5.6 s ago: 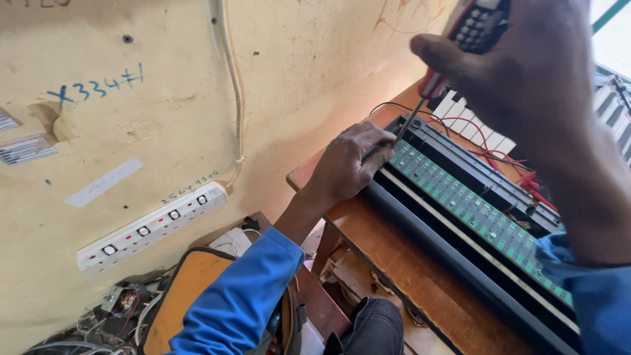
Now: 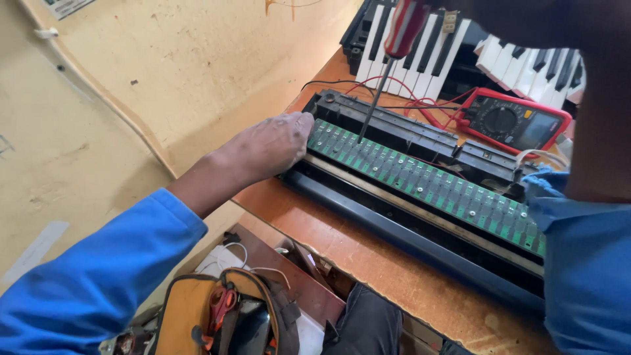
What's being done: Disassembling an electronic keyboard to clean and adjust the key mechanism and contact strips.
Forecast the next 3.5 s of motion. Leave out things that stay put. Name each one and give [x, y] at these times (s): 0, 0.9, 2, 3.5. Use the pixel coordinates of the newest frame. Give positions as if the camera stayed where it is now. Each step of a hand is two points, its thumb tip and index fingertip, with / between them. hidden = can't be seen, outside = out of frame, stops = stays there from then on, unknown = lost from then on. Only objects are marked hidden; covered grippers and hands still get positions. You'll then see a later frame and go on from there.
red-handled screwdriver: hidden [358, 68] [352, 68] outside
left hand: [297, 140]/[301, 135] [291, 145]/[292, 154] [298, 139]/[297, 147] outside

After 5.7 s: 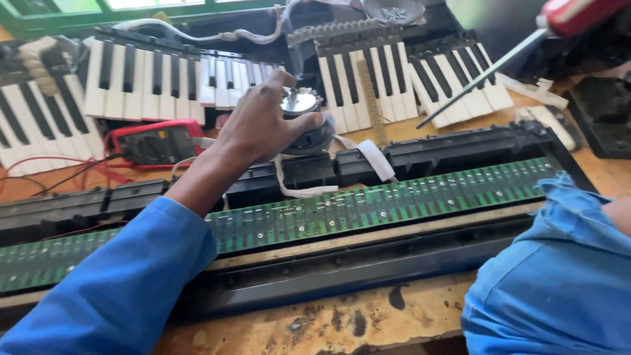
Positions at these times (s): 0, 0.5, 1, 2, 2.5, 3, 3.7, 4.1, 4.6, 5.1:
red-handled screwdriver: hidden hidden [479, 37] [428, 139] [394, 149] stops
small black speaker with silver magnet: [304, 120] [303, 110] [297, 130] stops
wide white ribbon cable: [376, 160] [376, 160] [376, 160] [393, 168] [388, 162] [393, 133] [397, 130] [391, 136] [391, 135] [396, 125]
left hand: [322, 119]/[299, 82] [321, 105]/[291, 85] [316, 128]/[280, 82] [390, 187]/[393, 152] [378, 146]/[379, 118] [380, 139]/[395, 105] [389, 131]/[390, 110] [389, 133]/[383, 131] [394, 137]/[383, 135] [391, 143]/[380, 135]

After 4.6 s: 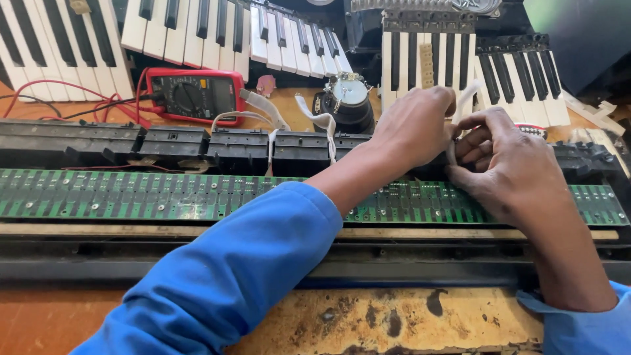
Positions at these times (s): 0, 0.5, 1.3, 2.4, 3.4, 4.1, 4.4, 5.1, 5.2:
wooden-handled paintbrush: [596, 141] [596, 141] [596, 141] [596, 141] [596, 141] [596, 141] [596, 141] [580, 137] [597, 115]
wide white ribbon cable: [456, 123] [465, 114] [465, 110] [469, 127] stops
long white ribbon cable: [329, 131] [329, 131] [329, 131] [334, 149] [333, 151] [330, 163] stops
left hand: [457, 127]/[445, 123] [452, 133]/[441, 122] [436, 119]/[426, 102] [342, 131]/[328, 133] [273, 156]/[277, 146] [262, 174]/[279, 143] [264, 180]/[278, 145] [261, 183]/[278, 151] [261, 183]/[278, 151]
right hand: [449, 168]/[458, 136] [450, 172]/[456, 151] [450, 173]/[453, 145] [345, 190]/[331, 173] [350, 187]/[335, 174] [601, 100]/[573, 100] [590, 143]/[563, 133] [597, 149]/[589, 141] [608, 132]/[591, 106]

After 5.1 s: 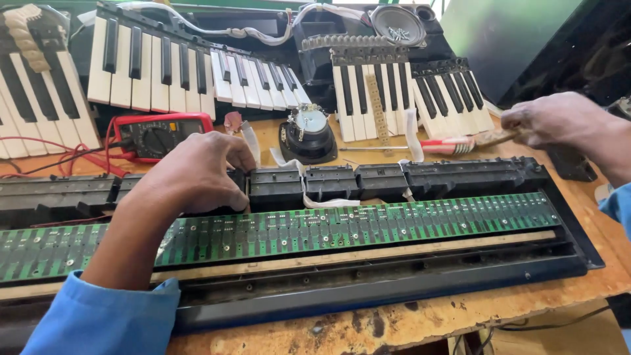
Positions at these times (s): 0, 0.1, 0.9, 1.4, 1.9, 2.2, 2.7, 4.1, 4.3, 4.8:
wooden-handled paintbrush: [505, 134] [513, 115] [533, 94] [501, 102] [572, 112] [574, 92] [613, 109] [562, 178] stops
right hand: [517, 143]/[511, 136] [522, 128]/[506, 109] [523, 84]/[541, 99] [485, 102]/[517, 90] [541, 99]/[550, 125] [548, 87]/[548, 90] [590, 116]/[601, 123] [529, 175]/[530, 173] [521, 171]/[529, 176] [527, 173]/[545, 185]

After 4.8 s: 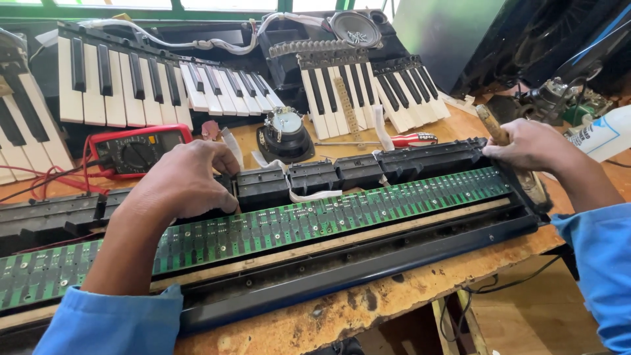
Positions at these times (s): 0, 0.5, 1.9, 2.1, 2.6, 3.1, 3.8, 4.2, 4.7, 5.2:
wooden-handled paintbrush: [510, 153] [510, 160] [420, 100] [449, 84] [402, 84] [419, 99] [482, 115] [489, 124] [510, 127] hidden
left hand: [231, 208]/[237, 178] [232, 208]/[237, 179] [234, 209]/[240, 176] [227, 206]/[232, 177] [226, 208]/[231, 180] [235, 218]/[241, 188] stops
right hand: [482, 149]/[498, 158] [484, 157]/[499, 152] [416, 90]/[417, 98] [434, 71]/[453, 71] [366, 70]/[406, 77] [390, 77]/[419, 86] [468, 94]/[482, 103] [468, 109]/[478, 123] [502, 111]/[491, 124] unknown

